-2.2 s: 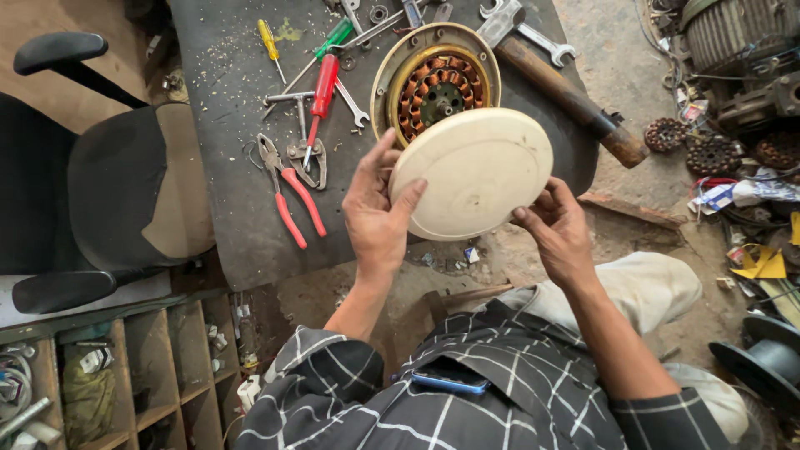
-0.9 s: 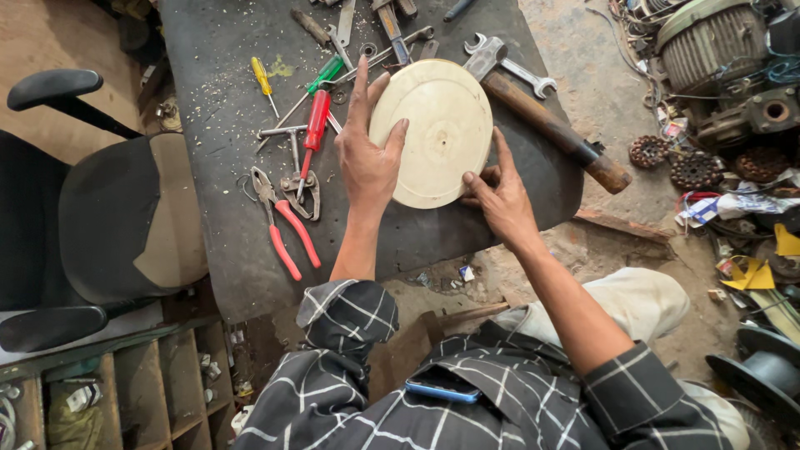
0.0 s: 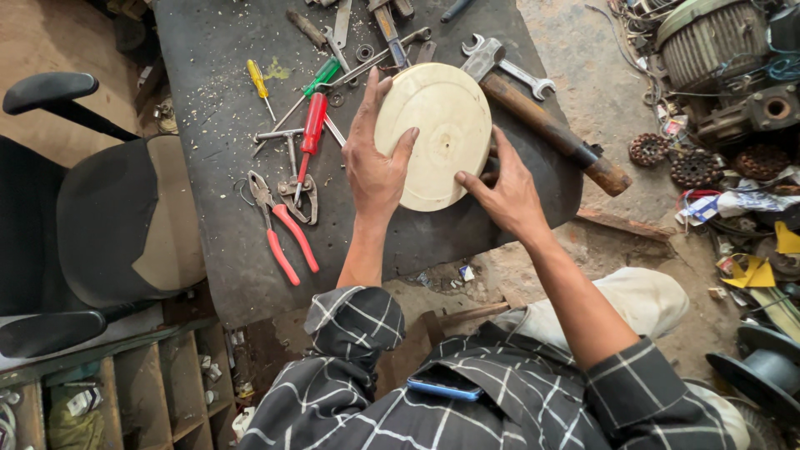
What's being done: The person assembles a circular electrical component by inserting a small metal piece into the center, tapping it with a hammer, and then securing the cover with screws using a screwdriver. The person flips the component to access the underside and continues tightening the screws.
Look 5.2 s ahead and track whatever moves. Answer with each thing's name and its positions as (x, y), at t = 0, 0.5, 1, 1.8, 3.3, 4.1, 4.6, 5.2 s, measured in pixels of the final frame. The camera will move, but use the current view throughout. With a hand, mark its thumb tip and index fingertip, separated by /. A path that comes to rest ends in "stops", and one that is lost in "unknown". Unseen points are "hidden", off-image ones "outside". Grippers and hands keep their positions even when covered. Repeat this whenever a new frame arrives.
round cream motor cover: (434, 135) (433, 135) (429, 136) (505, 195) (537, 271) (534, 259) (530, 261) (526, 258)
cream fan motor housing with shaft: hidden hidden (374, 110) (476, 179) (520, 223) (513, 224) stops
left hand: (417, 131)/(372, 69) (424, 141)/(377, 73) (425, 149)/(345, 82) (488, 229)/(435, 208) (511, 292)/(458, 189) (510, 305)/(477, 189) (506, 286)/(508, 198) (491, 286)/(510, 201)
right hand: (454, 177)/(498, 117) (437, 195)/(494, 101) (435, 196)/(496, 107) (522, 195)/(530, 141) (587, 239)/(529, 201) (562, 256)/(513, 217) (551, 260)/(518, 215) (561, 253)/(568, 183)

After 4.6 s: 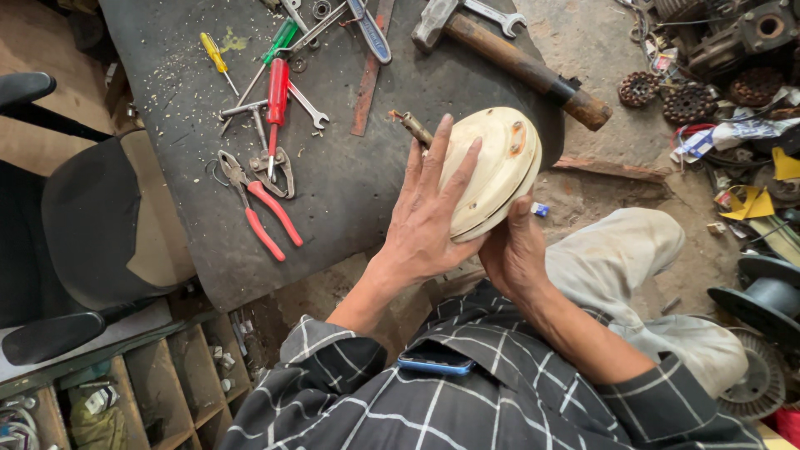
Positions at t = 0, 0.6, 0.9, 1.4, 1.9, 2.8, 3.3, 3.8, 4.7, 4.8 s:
round cream motor cover: (510, 205) (504, 201) (488, 201) (470, 197) (474, 214) (459, 163) (419, 112) (413, 95) stops
cream fan motor housing with shaft: (481, 167) (480, 167) (468, 167) (453, 164) (463, 175) (449, 135) (416, 49) hidden hidden hidden
wooden-handled hammer: (512, 65) (512, 65) (512, 65) (512, 65) (512, 65) (512, 65) (502, 48) (559, 97) (474, 180) (479, 188)
left hand: (488, 234)/(478, 139) (472, 236)/(480, 142) (454, 232)/(465, 135) (444, 224)/(437, 139) (443, 229)/(435, 154) (439, 193)/(424, 106) (419, 112)/(406, 29) (410, 82)/(404, 16) stops
right hand: (530, 200)/(496, 162) (537, 190)/(542, 118) (481, 194)/(498, 114) (476, 185)/(494, 129) (484, 175)/(488, 127) (482, 173)/(477, 108) (521, 86)/(513, 38) (554, 141)/(563, 125) (482, 202)/(497, 182) (483, 204)/(498, 184)

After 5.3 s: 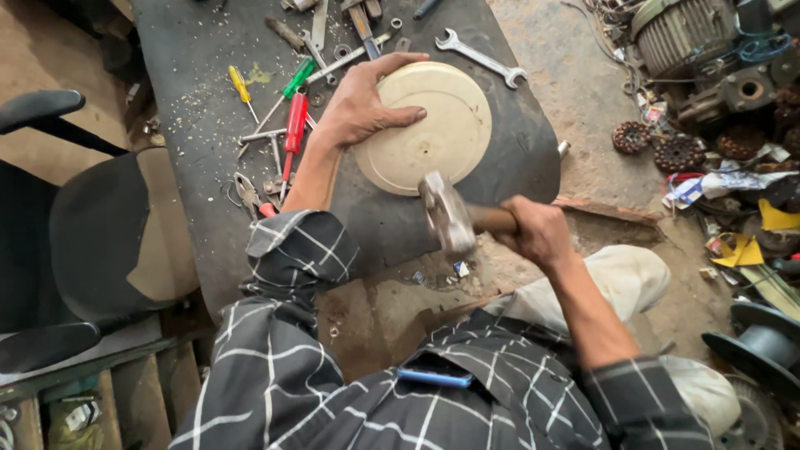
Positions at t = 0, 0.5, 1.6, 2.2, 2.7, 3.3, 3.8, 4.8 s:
cream fan motor housing with shaft: hidden hidden (442, 214) (393, 176) stops
wooden-handled hammer: (485, 220) (490, 210) (563, 152) stops
left hand: (423, 118)/(425, 59) (422, 125)/(426, 47) (431, 251)/(418, 202) (420, 229)/(404, 188) (419, 244)/(336, 181) (419, 243)/(335, 189) (419, 243)/(334, 191) (416, 243)/(327, 186)
right hand: (487, 227)/(505, 211) (502, 230)/(516, 215) (499, 189)/(472, 172) (449, 162)/(445, 132) (448, 163)/(445, 135) (424, 219)/(441, 141) (442, 238)/(439, 140) (430, 235)/(440, 140)

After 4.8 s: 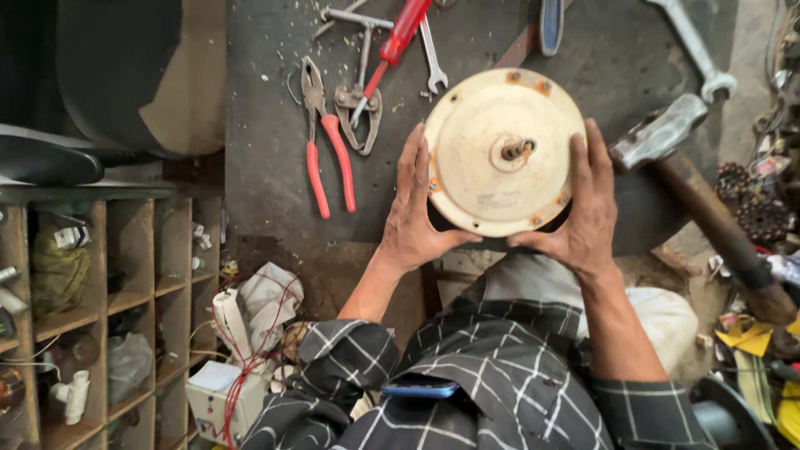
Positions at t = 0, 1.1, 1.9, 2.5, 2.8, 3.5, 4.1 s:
left hand: (485, 239)/(422, 138) (491, 239)/(425, 141) (497, 237)/(432, 146) (461, 196)/(450, 167) (459, 198)/(450, 170) (459, 195)/(452, 171) (495, 233)/(439, 150)
right hand: (506, 239)/(581, 134) (513, 236)/(574, 135) outside outside outside outside outside

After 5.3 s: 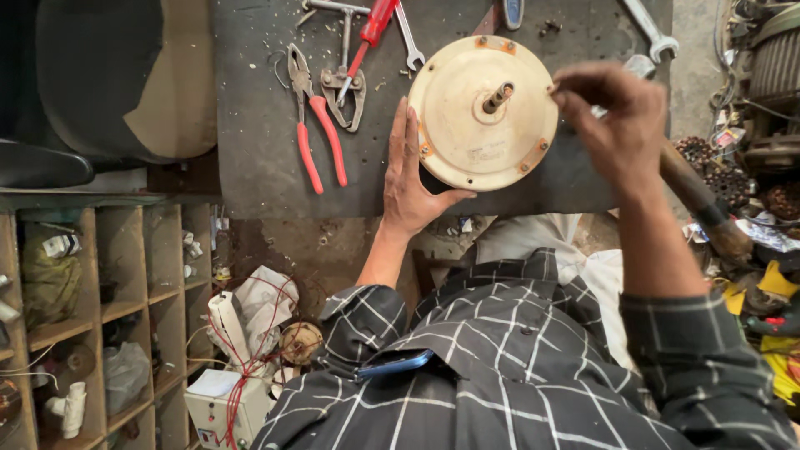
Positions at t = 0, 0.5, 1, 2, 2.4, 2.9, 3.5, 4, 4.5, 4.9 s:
small metal screw: (551, 91) (471, 183) stops
right hand: (561, 92)/(559, 79) (482, 186)/(477, 172) (483, 183)/(475, 170) (484, 191)/(474, 176) (477, 193)/(475, 179) (476, 188)/(479, 176) (485, 183)/(481, 176) (485, 186)/(479, 173) stops

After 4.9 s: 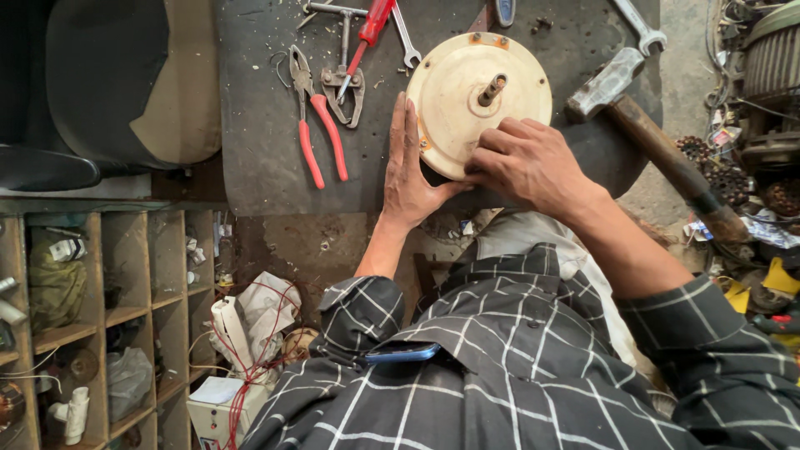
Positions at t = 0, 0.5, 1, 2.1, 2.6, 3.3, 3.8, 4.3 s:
small metal screw: (466, 171) (464, 171) (463, 170) (462, 170) (459, 166) (461, 172) (458, 172) (525, 132)
left hand: (474, 187)/(407, 103) (474, 187)/(407, 102) (474, 186)/(406, 102) (473, 184)/(407, 101) (473, 184)/(407, 101) (472, 185)/(406, 101) (470, 184)/(405, 94) (429, 165)/(385, 73)
right hand: (478, 181)/(481, 165) (481, 179)/(476, 166) (470, 181)/(481, 165) (472, 181)/(483, 166) (473, 182)/(480, 164) (471, 182)/(481, 169) (468, 180)/(478, 165) (551, 31)/(555, 14)

